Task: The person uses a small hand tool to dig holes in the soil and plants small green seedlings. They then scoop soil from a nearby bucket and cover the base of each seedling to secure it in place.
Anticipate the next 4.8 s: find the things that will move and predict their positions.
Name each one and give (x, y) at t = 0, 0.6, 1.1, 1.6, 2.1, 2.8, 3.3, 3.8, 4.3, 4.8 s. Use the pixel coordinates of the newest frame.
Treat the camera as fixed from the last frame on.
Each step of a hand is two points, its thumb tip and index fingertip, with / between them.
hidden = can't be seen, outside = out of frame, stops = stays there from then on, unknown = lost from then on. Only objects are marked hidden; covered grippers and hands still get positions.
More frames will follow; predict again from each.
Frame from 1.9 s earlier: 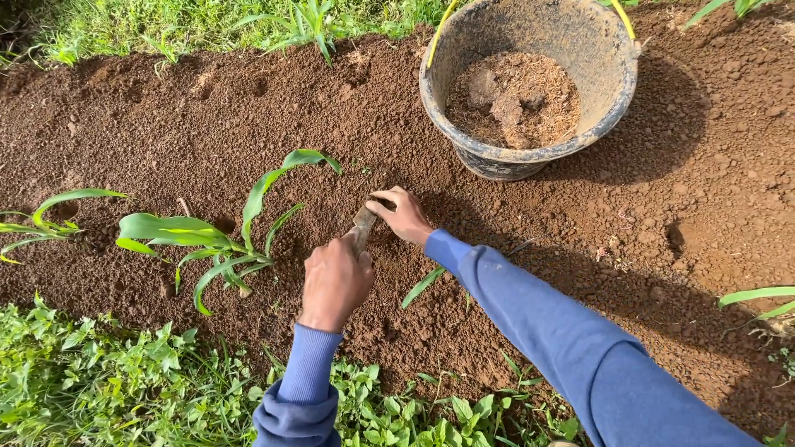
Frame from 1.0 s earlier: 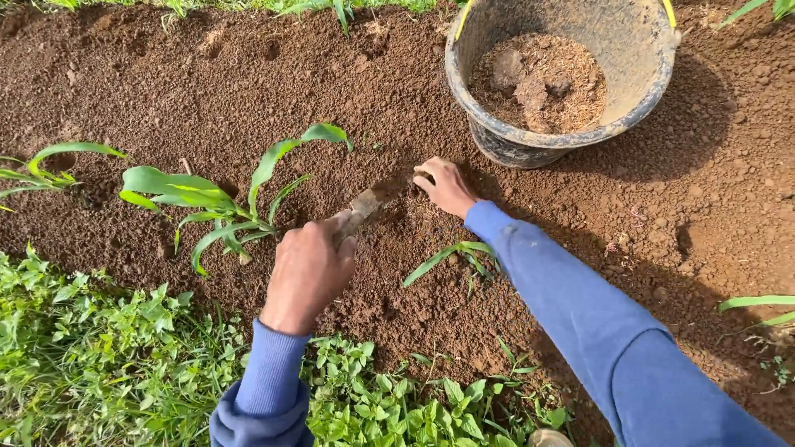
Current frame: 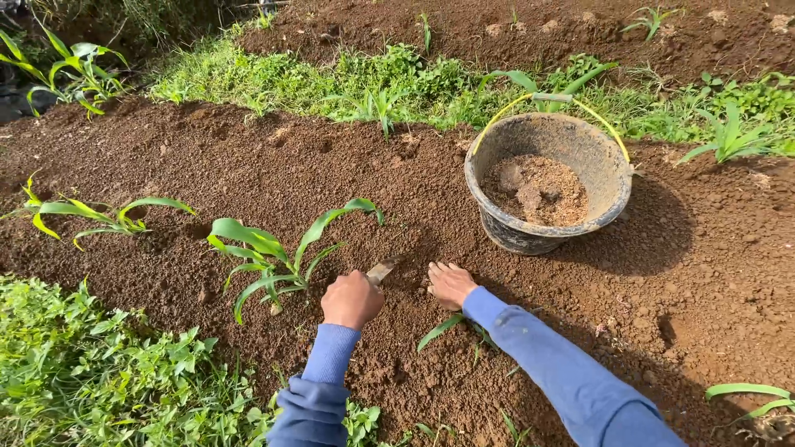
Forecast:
small knife with wooden handle: (375, 276) (360, 346) (306, 445) (295, 419) (272, 330) (251, 305) (270, 318) (272, 323) (291, 314) (283, 265)
black bucket with yellow handle: (548, 180) (548, 180) (549, 174) (536, 171) (410, 154) (376, 161) (373, 163) (380, 164) (379, 172) (370, 184)
left hand: (370, 287)/(364, 299) (342, 370)/(354, 368) outside outside (255, 367)/(260, 354) (250, 320)/(250, 310) (246, 348)/(264, 322) (253, 344)/(265, 327) (288, 331)/(281, 331) (316, 271)/(289, 300)
right hand: (431, 286)/(426, 270) (463, 271)/(461, 269) (562, 208)/(557, 218) (542, 216)/(550, 224) (436, 195)/(433, 202) (418, 205)/(421, 204) (417, 206)/(416, 206) (424, 202)/(426, 211) (434, 197)/(446, 208) (447, 194)/(449, 201)

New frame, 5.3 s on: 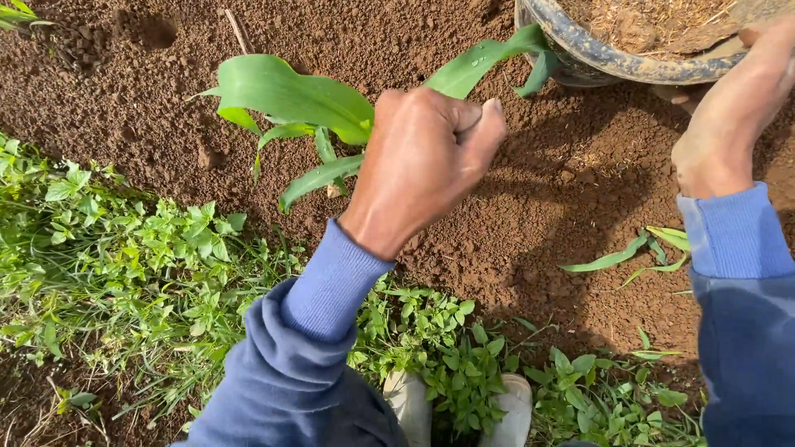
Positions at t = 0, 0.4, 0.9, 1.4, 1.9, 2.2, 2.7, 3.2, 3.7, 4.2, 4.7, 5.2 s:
small knife with wooden handle: hidden hidden hidden hidden (437, 277) (381, 380) hidden hidden hidden (325, 277) (331, 301) (136, 306)
black bucket with yellow handle: (646, 25) outside outside (784, 3) outside outside outside outside outside outside outside (691, 23)
left hand: (492, 115)/(463, 176) (513, 151)/(493, 210) (412, 160)/(387, 218) (429, 189)/(396, 237) (512, 329)/(446, 388) (373, 396)/outside (323, 262)/(319, 333) (337, 239)/(328, 304) (348, 214)/(338, 263) (314, 203)/(312, 243) (329, 297)/(309, 300) (128, 372)/(142, 334)
right hand: (787, 27)/(735, 40) (771, 26)/(734, 44) (748, 26)/(714, 26) (749, 9)/(772, 25) (792, 3)/outside outside (422, 201)/(422, 168) (406, 212)/(411, 186) (411, 169)/(417, 149) (509, 105)/(510, 93) (602, 77)/(592, 71) (622, 85)/(622, 78)

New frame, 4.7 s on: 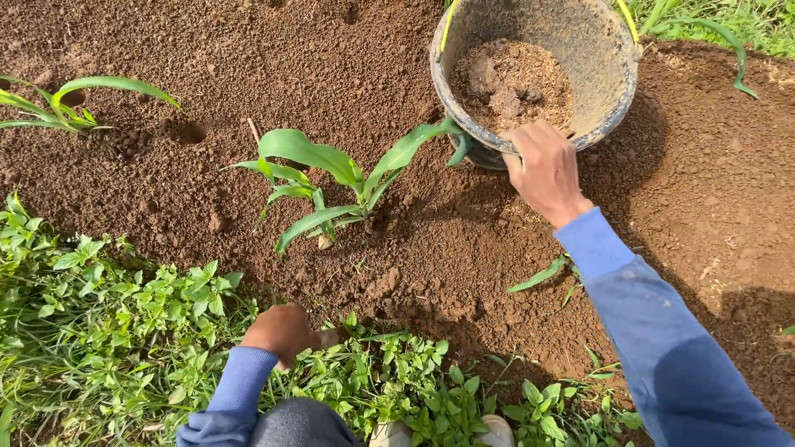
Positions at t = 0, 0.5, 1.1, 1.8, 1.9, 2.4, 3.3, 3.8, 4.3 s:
small knife with wooden handle: (320, 338) (157, 325) (216, 257) (203, 260) (196, 258) (198, 255) (213, 252) (208, 257) (225, 252)
black bucket with yellow handle: (534, 72) (524, 98) (530, 110) stops
left hand: (319, 333)/(300, 339) (143, 383)/(154, 356) (236, 236)/(230, 277) (217, 249)/(221, 265) (210, 247)/(215, 261) (211, 245)/(219, 257) (232, 244)/(237, 255) (225, 247)/(231, 259) (240, 244)/(245, 254)
right hand: (507, 143)/(500, 140) (517, 144)/(519, 143) (530, 165)/(543, 138) (506, 182)/(504, 170) (515, 185)/(508, 174) (511, 153)/(510, 143) (403, 214)/(408, 203) (389, 226)/(389, 218) (379, 236)/(386, 228)

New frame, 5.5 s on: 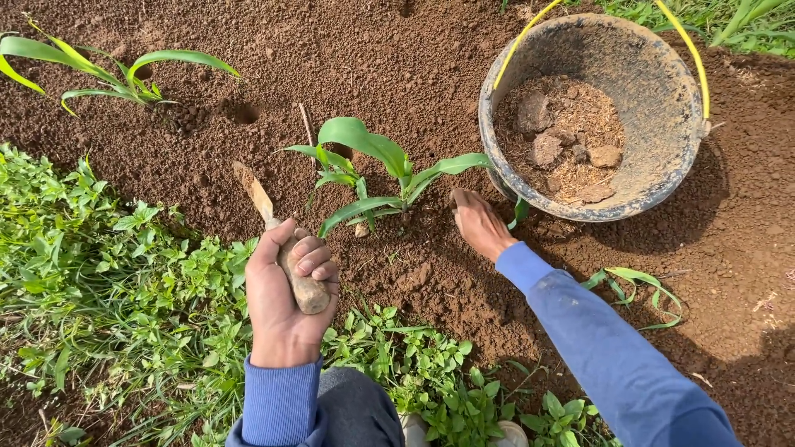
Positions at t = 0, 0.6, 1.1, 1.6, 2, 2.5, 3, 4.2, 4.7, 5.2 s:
right hand: (455, 206)/(452, 199) (435, 207)/(435, 201) (438, 205)/(431, 189) (434, 195)/(426, 199) (434, 223)/(422, 203) (403, 224)/(413, 210) (441, 211)/(440, 207) (416, 237)/(421, 206) (415, 241)/(413, 215) (388, 250)/(373, 231)

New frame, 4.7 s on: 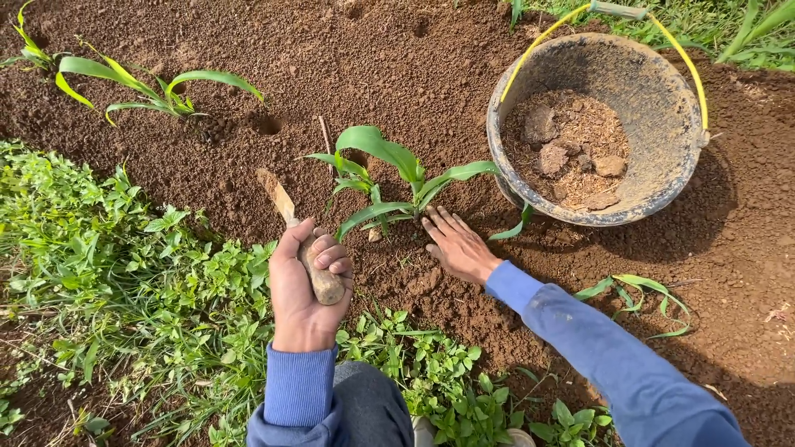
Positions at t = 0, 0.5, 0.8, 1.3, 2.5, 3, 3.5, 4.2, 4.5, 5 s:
small knife with wooden handle: (296, 227) (298, 236) (286, 236) (264, 302) (284, 232) (296, 236) (320, 234) (342, 214) hidden hidden
left hand: (310, 223)/(313, 233) (312, 230)/(315, 240) (302, 242)/(305, 253) (265, 350)/(249, 325) (255, 253)/(272, 238) (272, 248)/(287, 236) (292, 255)/(307, 250) (326, 222)/(318, 232) (319, 184)/(305, 216) (342, 204)/(325, 233)
right hand: (427, 246)/(425, 222) (401, 253)/(387, 235) (401, 250)/(379, 211) (386, 227)/(387, 225) (370, 218)/(376, 166) (395, 192)/(398, 199) (399, 235)/(401, 221) (396, 217)/(398, 215) (389, 215)/(396, 200) (351, 196)/(383, 201)

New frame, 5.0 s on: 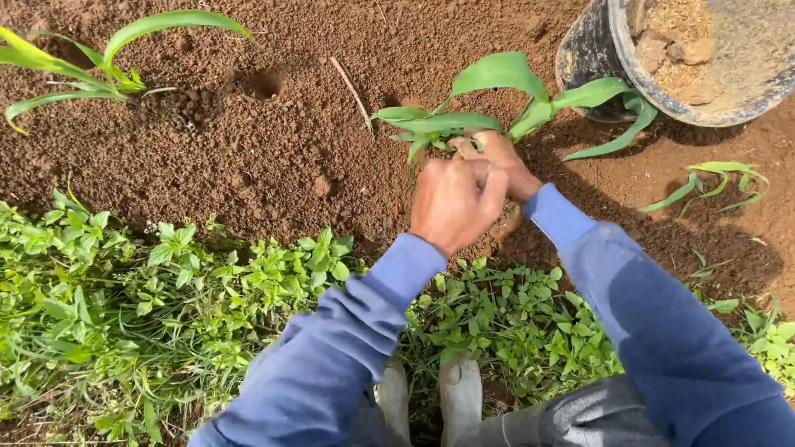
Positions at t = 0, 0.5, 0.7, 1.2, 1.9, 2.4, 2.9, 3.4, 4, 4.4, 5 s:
small knife with wooden handle: hidden hidden hidden hidden hidden hidden (266, 141) (311, 127) (310, 132) (322, 121) (329, 120)
left hand: (494, 162)/(482, 203) (510, 149)/(498, 190) (496, 116)/(481, 156) (451, 106)/(444, 141) (461, 196)/(449, 197) (445, 187)/(427, 202) (263, 168)/(239, 163) (322, 165)/(321, 159) (325, 165)/(316, 154) (338, 157)/(331, 147) (350, 159)/(342, 152)
right hand: (443, 146)/(462, 142) (494, 161)/(490, 156) (492, 184)/(490, 181) (481, 181)/(471, 181) (486, 187)/(491, 166) (484, 178)/(475, 168) (661, 27)/(648, 46) (648, 78)/(667, 76) (658, 91)/(661, 85) (698, 60)/(704, 50) (477, 186)/(472, 180)

